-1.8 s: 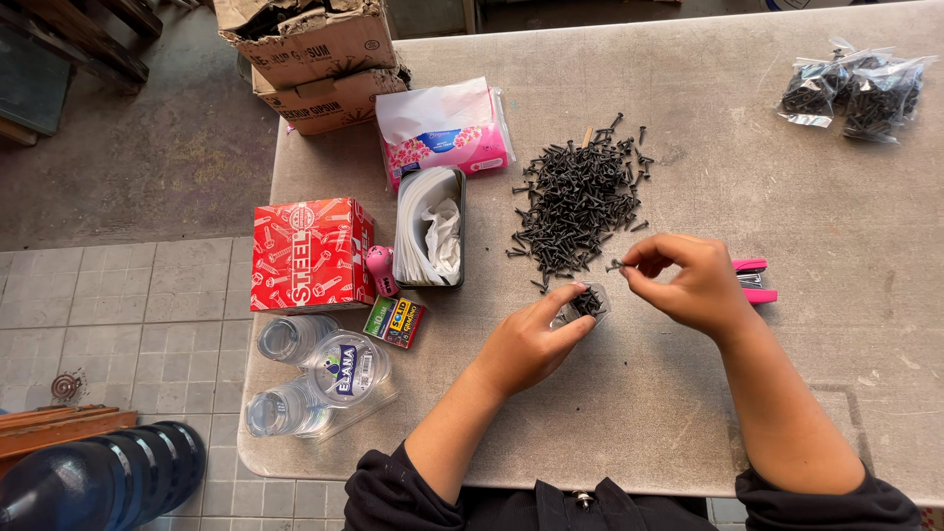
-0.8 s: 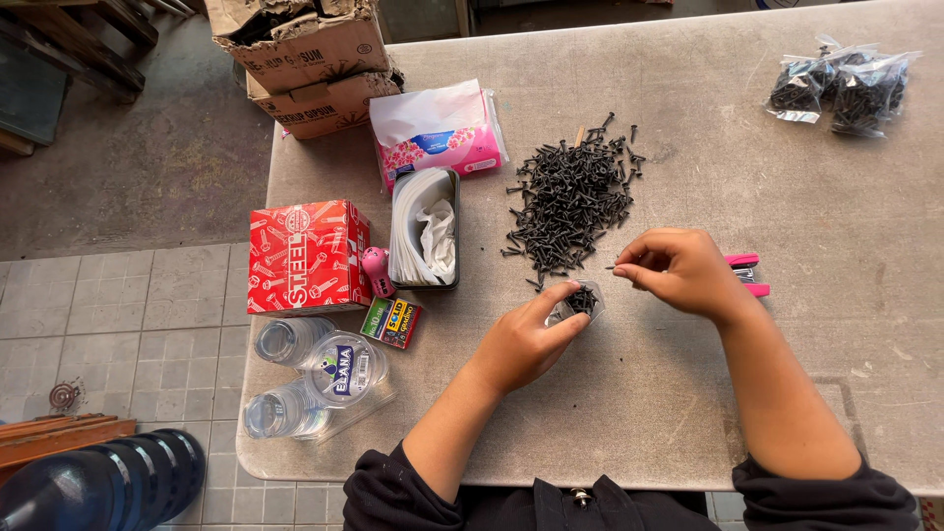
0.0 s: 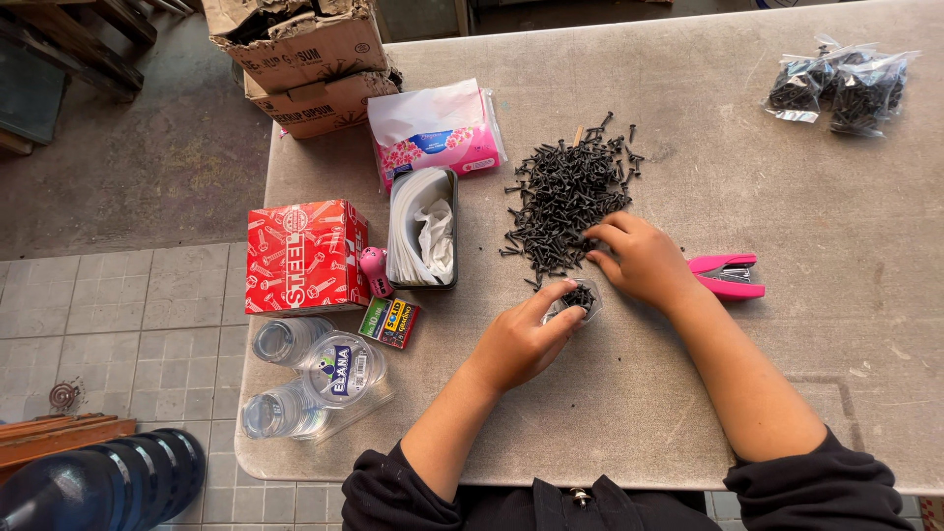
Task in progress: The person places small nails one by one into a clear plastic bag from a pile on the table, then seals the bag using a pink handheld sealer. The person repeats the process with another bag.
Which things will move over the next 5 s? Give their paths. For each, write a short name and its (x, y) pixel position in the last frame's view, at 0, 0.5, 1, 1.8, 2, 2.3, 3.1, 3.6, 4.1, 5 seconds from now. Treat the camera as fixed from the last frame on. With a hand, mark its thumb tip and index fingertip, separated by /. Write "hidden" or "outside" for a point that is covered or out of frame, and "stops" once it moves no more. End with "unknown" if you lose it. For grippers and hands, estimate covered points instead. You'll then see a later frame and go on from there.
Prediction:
pinch of black screws: hidden hidden hidden (593, 263) (593, 263) (592, 266) (591, 278) (584, 296) hidden hidden
left hand: (571, 320)/(576, 316) (572, 323)/(575, 319) (567, 322)/(574, 321) (564, 319)/(571, 318) (566, 317)/(571, 315) (563, 317)/(574, 316) (560, 319)/(570, 318) (562, 317)/(572, 319) (558, 319)/(569, 318) (552, 322)/(560, 326)
right hand: (590, 253)/(587, 235) (622, 255)/(622, 254) (621, 248)/(618, 231) (620, 268)/(615, 259) (613, 277)/(610, 266) (607, 270)/(600, 261) (613, 278)/(601, 275) (592, 298)/(585, 292) (614, 263)/(605, 250) (598, 265)/(603, 260)

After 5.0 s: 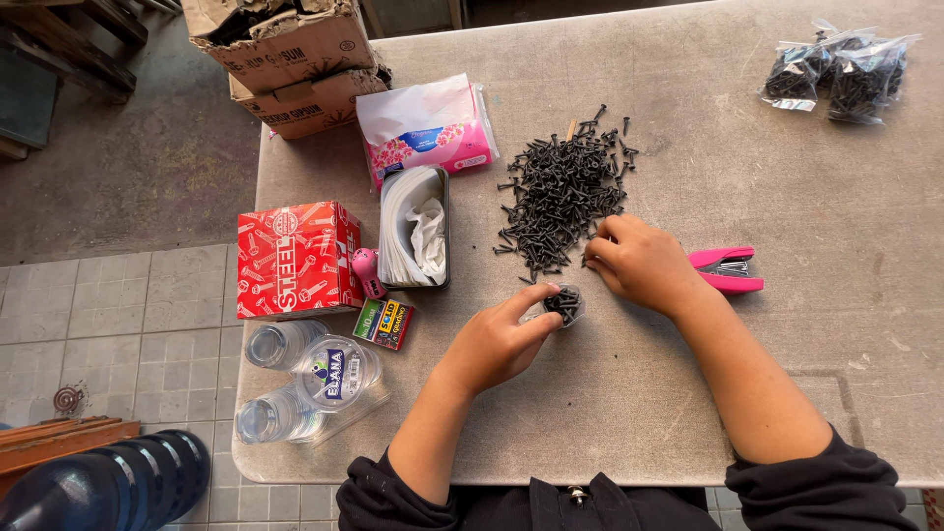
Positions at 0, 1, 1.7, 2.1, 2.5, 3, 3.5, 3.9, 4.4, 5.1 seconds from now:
pinch of black screws: hidden hidden (603, 247) (603, 253) (584, 282) hidden hidden hidden hidden hidden
left hand: (545, 320)/(553, 324) (549, 315)/(559, 317) (552, 313)/(563, 313) (556, 319)/(569, 320) (556, 312)/(569, 315) (554, 311)/(567, 314) (563, 318)/(572, 318) stops
right hand: (592, 260)/(597, 255) (579, 290)/(576, 278) (611, 256)/(613, 240) (617, 254)/(614, 248) (592, 289)/(585, 279) (598, 262)/(598, 250) (599, 280)/(597, 275) (640, 225)/(628, 218) (622, 226)/(627, 220) (614, 266)/(608, 262)

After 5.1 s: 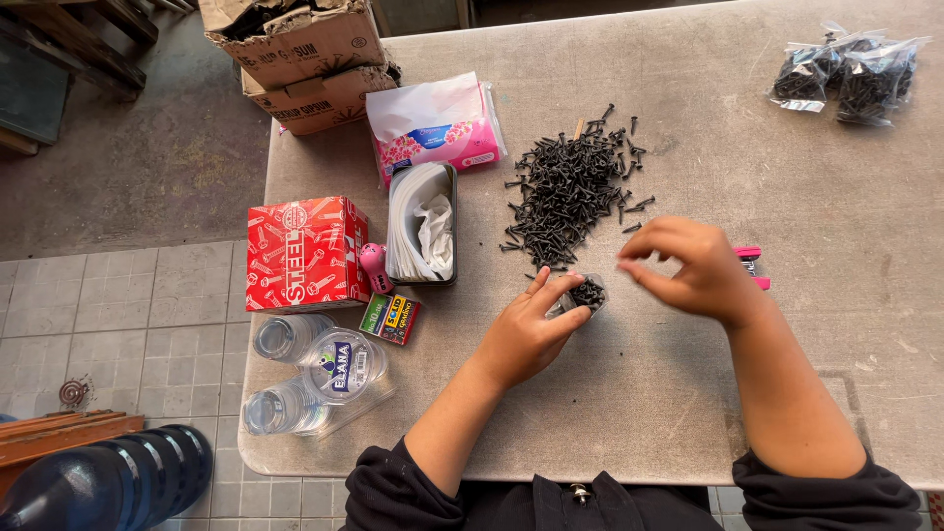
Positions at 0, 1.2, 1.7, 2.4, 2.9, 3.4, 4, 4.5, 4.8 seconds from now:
right hand: (623, 264)/(618, 259) (643, 240)/(644, 235) (629, 241)/(625, 236) (578, 293)/(578, 291) (659, 210)/(655, 193) (625, 249)/(627, 244) (645, 203)/(642, 190) (632, 222)/(637, 219) (608, 287)/(609, 283)

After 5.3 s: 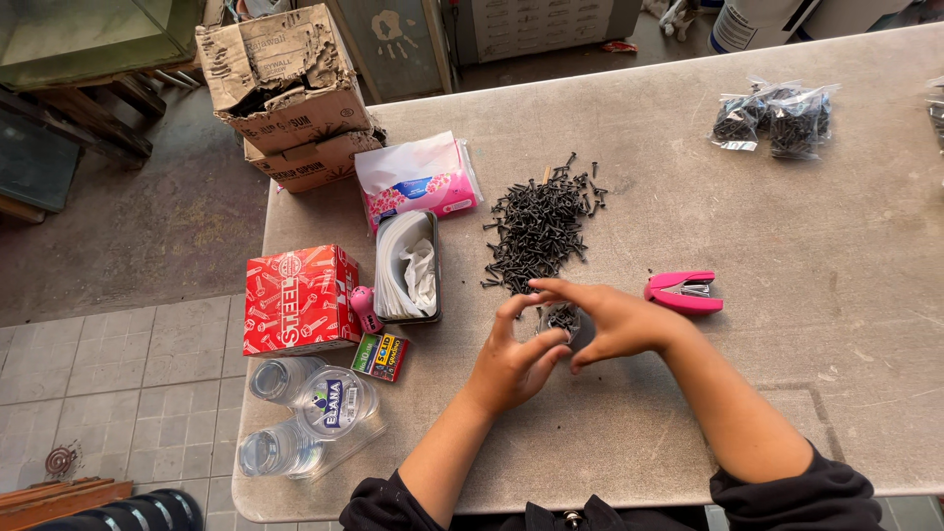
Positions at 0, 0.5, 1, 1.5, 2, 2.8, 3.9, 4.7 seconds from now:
clear plastic bag of black screws: (559, 319) (562, 334) (564, 330) (558, 339) (557, 349) (565, 356) (574, 347) (573, 353)
left hand: (564, 347)/(563, 336) (559, 357)/(550, 311) (571, 357)/(564, 320) (578, 364)/(567, 334) (579, 365)/(574, 334) (584, 375)/(578, 345) (591, 364)/(577, 329) (593, 375)/(577, 334)
right hand: (574, 373)/(531, 283) (554, 366)/(535, 320) (552, 374)/(538, 312) (570, 390)/(536, 325) (560, 353)/(565, 345) (578, 376)/(535, 334) (579, 363)/(575, 341) (578, 389)/(583, 359)

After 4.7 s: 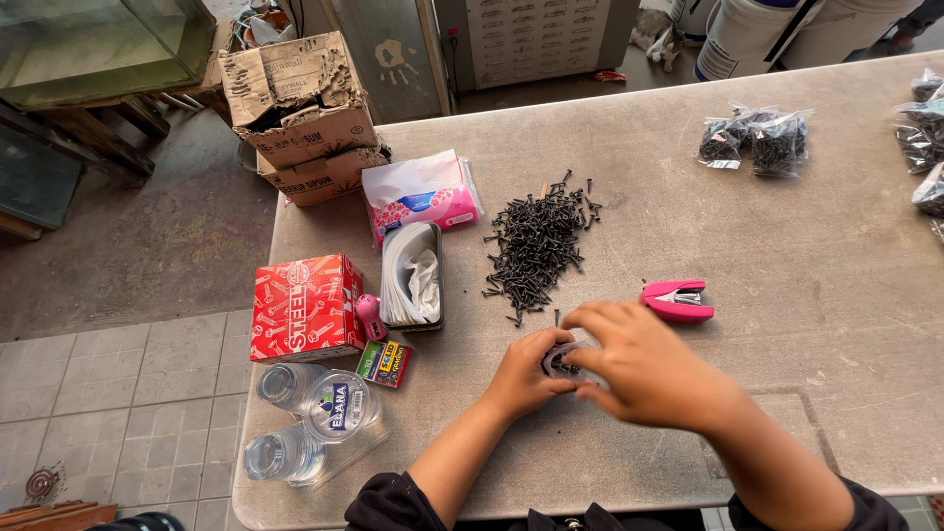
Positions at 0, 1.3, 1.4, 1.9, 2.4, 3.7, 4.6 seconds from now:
clear plastic bag of black screws: (569, 361) (574, 350) (572, 348) (567, 332) (568, 313) stops
left hand: (588, 383)/(573, 344) (554, 353)/(549, 347) (553, 369)/(549, 350) (554, 360)/(545, 333) (556, 309)/(553, 284) (559, 306)/(556, 292) (555, 305)/(552, 296)
right hand: (574, 394)/(579, 365) (597, 352)/(608, 346) (596, 363)/(605, 352) (600, 340)/(599, 331) (580, 342)/(579, 265) (586, 308)/(592, 292) (583, 312)/(588, 290)

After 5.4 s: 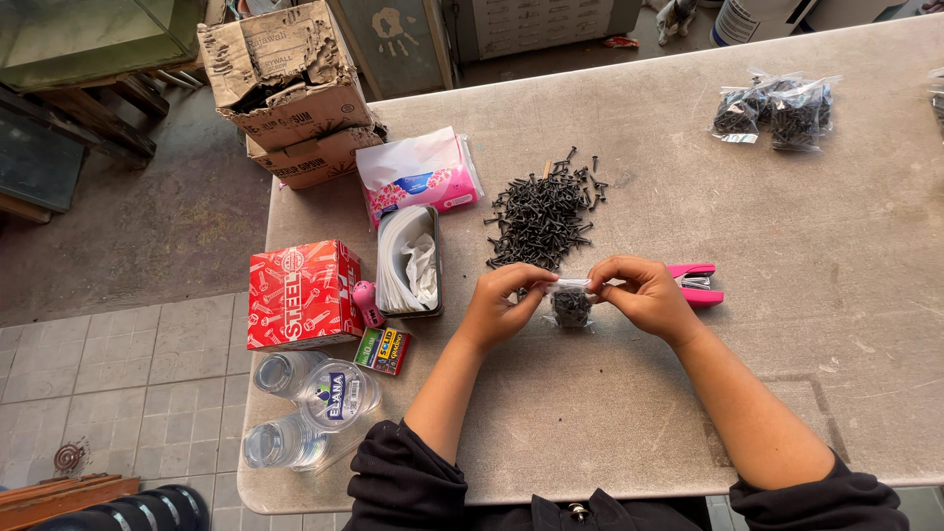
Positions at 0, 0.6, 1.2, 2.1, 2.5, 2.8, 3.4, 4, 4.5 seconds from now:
pink handheld stapler: (693, 283) (693, 283) (693, 283) (693, 283) (693, 283) (693, 283) (666, 280) (601, 261) (584, 284)
left hand: (545, 280)/(557, 279) (549, 282)/(553, 280) (551, 287)/(552, 279) (544, 286)/(550, 286) (550, 288)/(551, 284) (564, 295)/(566, 282) (551, 282)/(553, 282) stops
right hand: (593, 287)/(592, 286) (593, 287)/(595, 279) (592, 289)/(589, 288) (594, 292)/(584, 298) (595, 292)/(591, 296) (600, 289)/(593, 298) (672, 303)/(689, 285) (615, 276)/(619, 262) (601, 308)/(607, 289)

